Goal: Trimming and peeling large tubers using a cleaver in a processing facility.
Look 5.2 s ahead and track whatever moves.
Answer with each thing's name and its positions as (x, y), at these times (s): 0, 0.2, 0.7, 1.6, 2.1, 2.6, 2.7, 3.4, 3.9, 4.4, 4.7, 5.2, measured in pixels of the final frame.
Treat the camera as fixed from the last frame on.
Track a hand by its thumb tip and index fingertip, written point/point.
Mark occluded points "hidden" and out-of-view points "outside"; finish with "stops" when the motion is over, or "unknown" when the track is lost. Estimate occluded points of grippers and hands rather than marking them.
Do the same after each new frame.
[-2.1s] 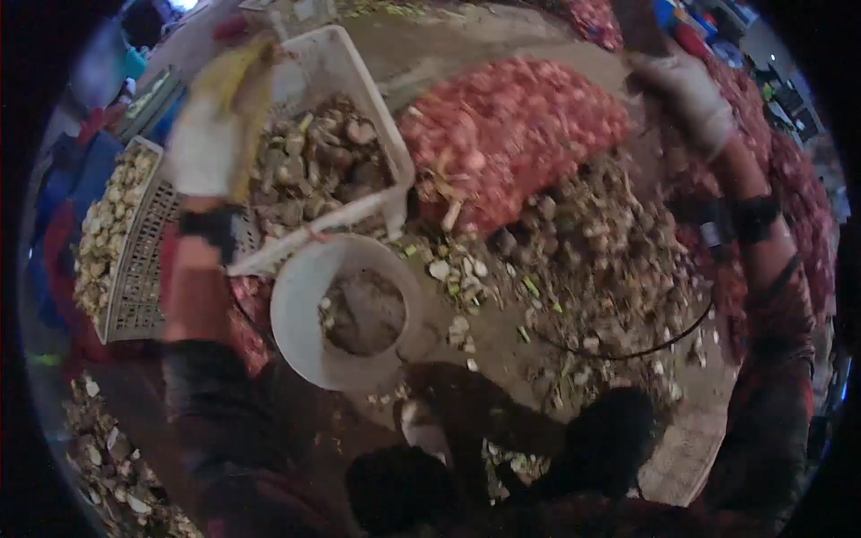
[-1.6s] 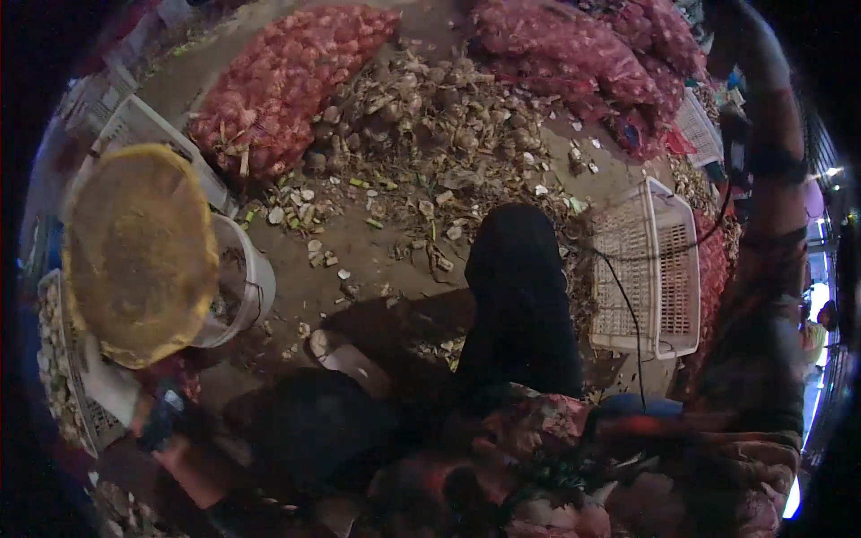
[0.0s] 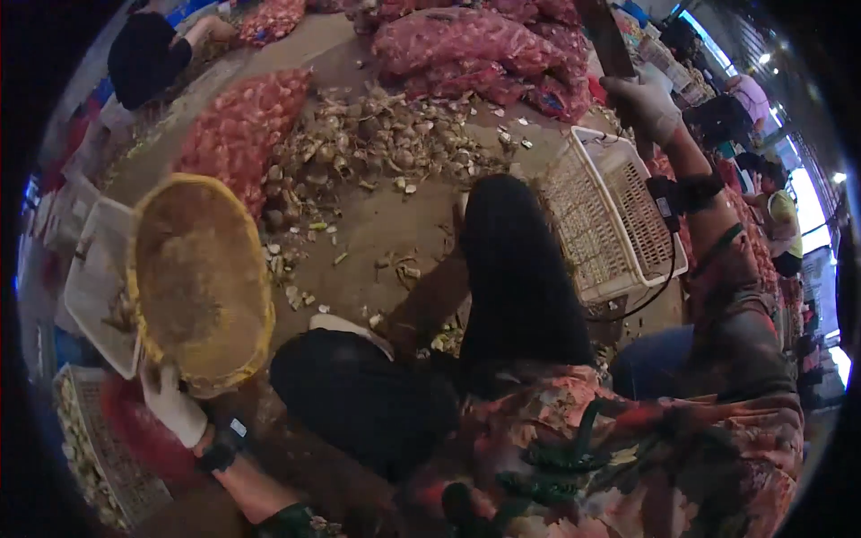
yellow round basket: (202, 282) (302, 227) (393, 238) (408, 268) stops
metal cleaver: (605, 38) (568, 67) (427, 127) (404, 213) (395, 195) (361, 161) (343, 152) (342, 197) (358, 195) (377, 185) (385, 176) (357, 148)
dirty garlic bulb: hidden hidden hidden (291, 226) (340, 251) (335, 198) (339, 190) (346, 187) (350, 187) (346, 181) hidden hidden
dirty garlic bulb: hidden hidden hidden hidden (279, 212) (279, 212) (279, 212) (279, 212) (279, 212) (279, 212) (288, 208) (352, 186)
left hand: (165, 363)/(155, 351) (238, 286)/(231, 276) (350, 296)/(346, 297) (297, 230)/(283, 223) (337, 254)/(335, 249) (334, 197)/(331, 196) (340, 193)/(338, 193) (358, 194)/(345, 183) (356, 184)/(351, 184) (356, 184)/(352, 181) (302, 210)/(292, 199) (354, 192)/(344, 183)
right hand: (607, 79)/(615, 90) (576, 102)/(581, 107) (440, 148)/(444, 149) (426, 215)/(423, 210) (412, 211)/(410, 207) (370, 191)/(370, 187) (350, 178)/(353, 178) (377, 192)/(378, 185) (394, 192)/(395, 187) (394, 193)/(395, 187) (399, 188)/(403, 185) (358, 169)/(362, 175)

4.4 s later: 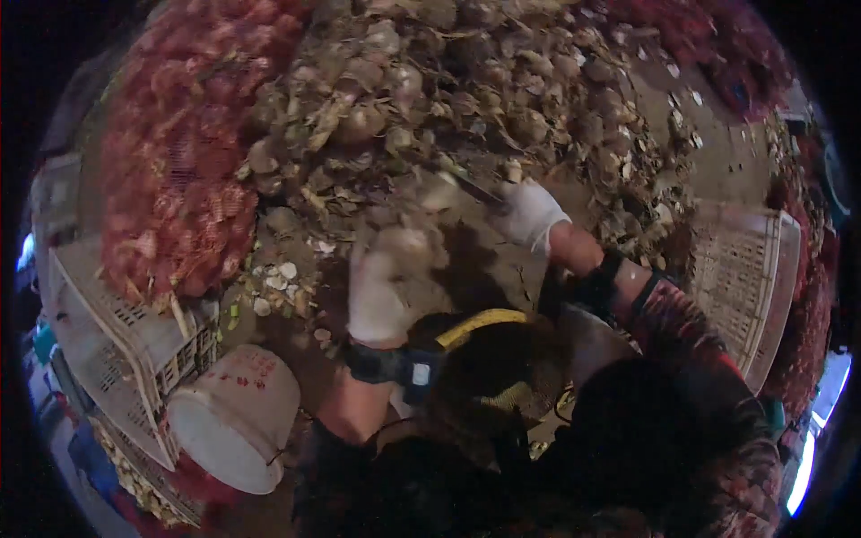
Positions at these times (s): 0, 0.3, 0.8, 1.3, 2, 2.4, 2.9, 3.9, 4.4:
metal cleaver: (464, 186) (481, 170) (430, 133) (392, 266) (435, 149) (462, 186) (488, 147) (469, 163) (461, 171)
dirty garlic bulb: (280, 222) (293, 219) (415, 219) (405, 231) (384, 231) (493, 346) hidden hidden hidden
dirty garlic bulb: (359, 124) (359, 124) (359, 124) (359, 124) (359, 124) (359, 124) (359, 130) (404, 241) (430, 215)
left hand: (429, 275)/(418, 236) (318, 227)/(297, 202) (421, 244)/(397, 199) (398, 262)/(408, 233) (399, 253)/(383, 205) (451, 317)/(463, 270) (394, 175)/(390, 127) (429, 252)/(409, 212) (409, 253)/(400, 214)
right hand: (495, 215)/(497, 196) (507, 215)/(514, 198) (432, 211)/(437, 194) (469, 265)/(470, 238) (477, 213)/(486, 201) (503, 235)/(504, 222) (506, 198)/(515, 186) (501, 205)/(501, 185) (500, 220)/(500, 202)

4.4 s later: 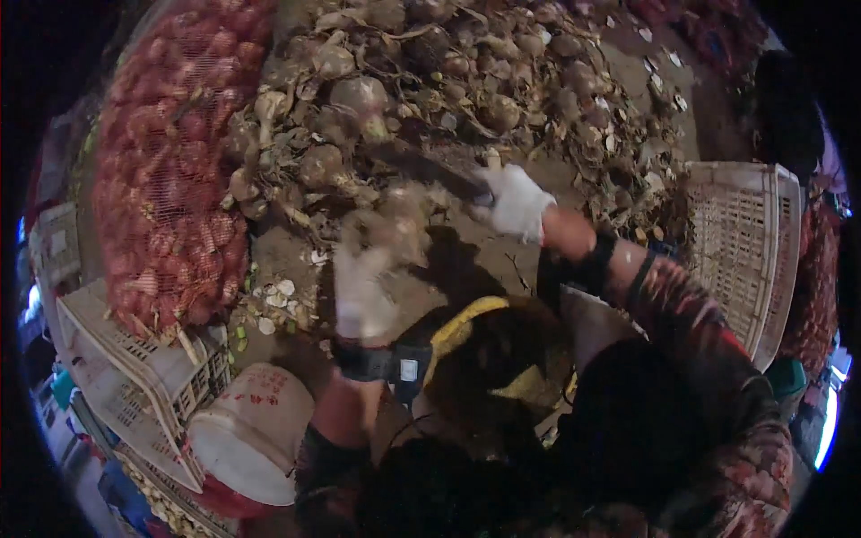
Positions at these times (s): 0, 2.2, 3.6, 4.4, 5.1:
metal cleaver: (430, 172) (414, 153) (424, 175) (365, 265) (400, 163)
dirty garlic bulb: (320, 165) (320, 165) (328, 173) (374, 226) (396, 227)
left hand: (389, 260)/(373, 224) (423, 224)/(394, 192) (346, 190)/(306, 170) (369, 259)/(358, 233) (411, 245)/(378, 192)
right hand: (476, 214)/(474, 197) (463, 220)/(453, 198) (465, 215)/(469, 198) (445, 249)/(450, 227) (439, 230)/(424, 203)

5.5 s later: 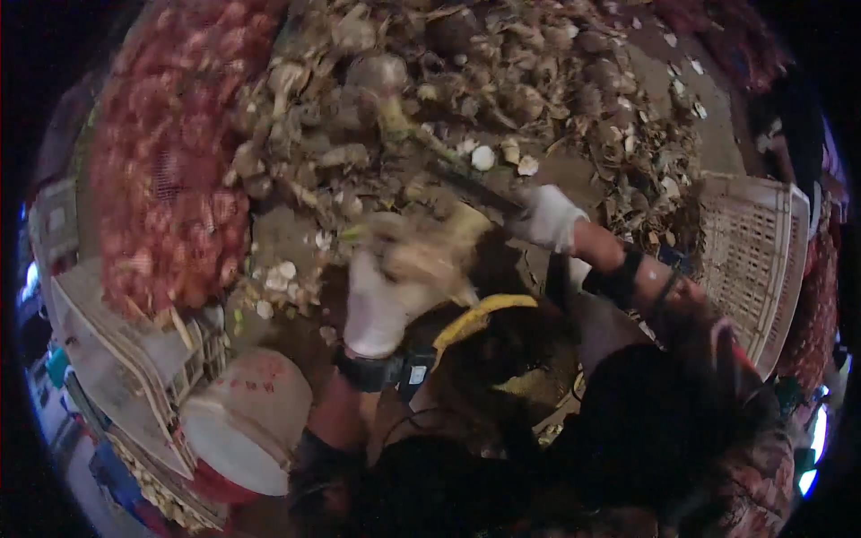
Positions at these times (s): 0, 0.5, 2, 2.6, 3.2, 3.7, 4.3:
metal cleaver: (474, 191) (444, 166) (375, 260) (430, 130) (447, 166) (462, 70) (368, 241)
dirty garlic bulb: hidden (379, 257) (397, 209) (373, 212) hidden hidden hidden
dirty garlic bulb: hidden hidden (281, 119) (281, 119) (281, 119) (404, 167) (389, 195)
left hand: (396, 245)/(416, 240) (386, 279)/(382, 247) (419, 227)/(388, 185) (394, 234)/(368, 186) (287, 177)/(254, 148) (421, 203)/(377, 143) (383, 202)/(375, 171)
right hand: (509, 221)/(506, 200) (482, 211)/(486, 196) (463, 243)/(463, 219) (476, 184)/(486, 165) (482, 208)/(488, 185) (444, 166)/(446, 159) (466, 234)/(466, 206)

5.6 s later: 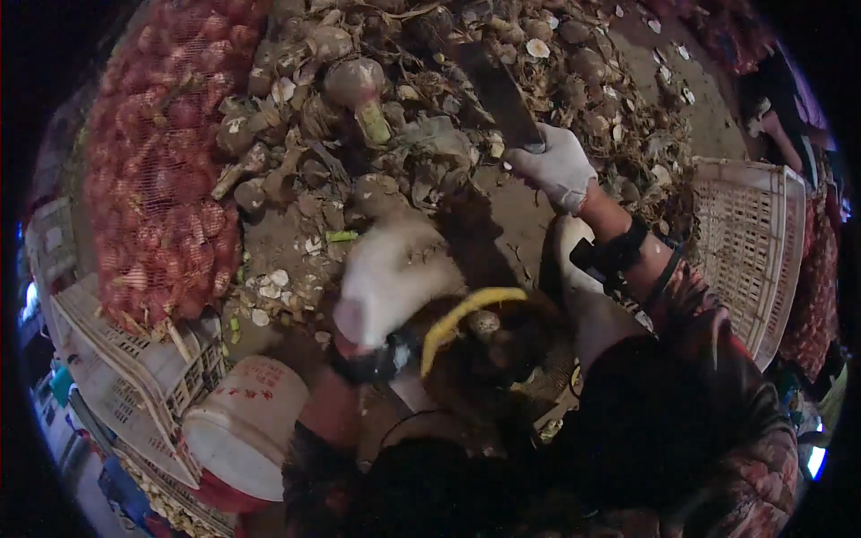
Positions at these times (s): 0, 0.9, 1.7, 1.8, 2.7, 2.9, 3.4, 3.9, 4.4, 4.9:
metal cleaver: (495, 94) (374, 240) (463, 163) (465, 132) (432, 124) (365, 228) (390, 235) (419, 106) (470, 118) (416, 158)
dirty garlic bulb: (377, 194) (369, 210) (453, 305) (490, 354) hidden hidden hidden hidden hidden hidden
dirty garlic bulb: hidden hidden hidden hidden (406, 194) (387, 194) (380, 207) (400, 199) (488, 336) hidden
dirty garlic bulb: hidden hidden hidden hidden hidden hidden hidden hidden (400, 214) (426, 204)
left hand: (439, 280)/(436, 237) (349, 219)/(348, 193) (452, 310)/(444, 260) (446, 307)/(454, 268) (433, 225)/(400, 168) (395, 220)/(385, 182) (402, 243)/(394, 211) (417, 233)/(383, 170) (431, 296)/(440, 256) (444, 217)/(420, 190)
right hand: (510, 155)/(514, 151) (450, 225)/(449, 196) (502, 206)/(498, 188) (498, 190)/(497, 175) (459, 187)/(460, 163) (461, 230)/(459, 200) (464, 213)/(461, 190) (450, 204)/(445, 184) (500, 182)/(498, 168) (446, 214)/(453, 186)

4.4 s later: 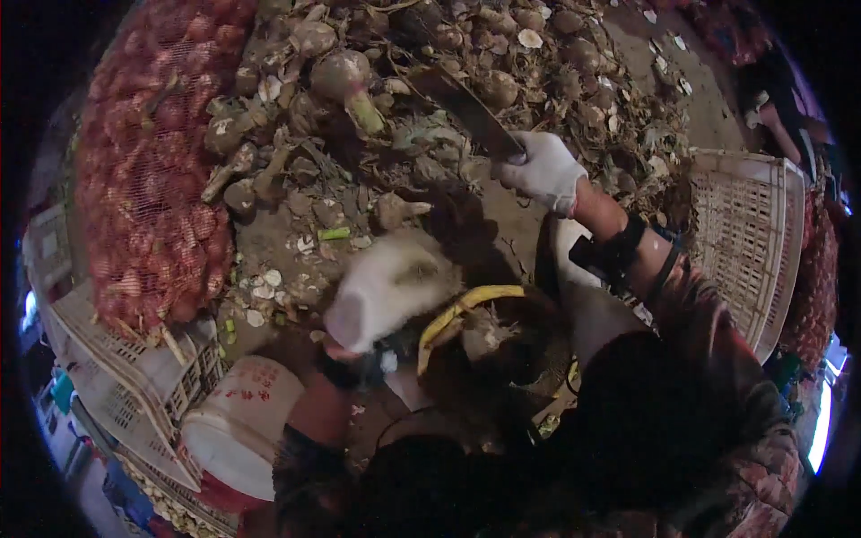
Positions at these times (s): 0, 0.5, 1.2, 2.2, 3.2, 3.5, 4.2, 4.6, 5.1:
metal cleaver: (464, 110) (408, 152) (350, 252) (460, 163) (371, 202) (368, 235) (444, 72) (476, 156) (466, 103)
dirty garlic bulb: (393, 210) (419, 199) (385, 189) (467, 282) hidden hidden hidden hidden hidden
large garlic bulb with green stem: (340, 75) (340, 75) (340, 75) (340, 75) (386, 176) (385, 188) (415, 176) (485, 296) (537, 340)
dirty garlic bulb: hidden hidden hidden hidden (353, 92) (353, 92) (353, 92) (353, 92) (403, 104)
left hand: (425, 293)/(434, 252) (437, 212)/(413, 184) (393, 219)/(371, 170) (441, 280)/(443, 220) (410, 216)/(391, 175) (373, 217)/(344, 175) (433, 226)/(396, 149) (485, 309)/(485, 261) (392, 127)/(376, 85)
right hand: (495, 175)/(493, 161) (439, 209)/(447, 181) (451, 229)/(444, 197) (492, 202)/(491, 179) (470, 209)/(463, 179) (468, 215)/(457, 186) (464, 179)/(453, 158) (508, 190)/(508, 174) (494, 162)/(496, 149)

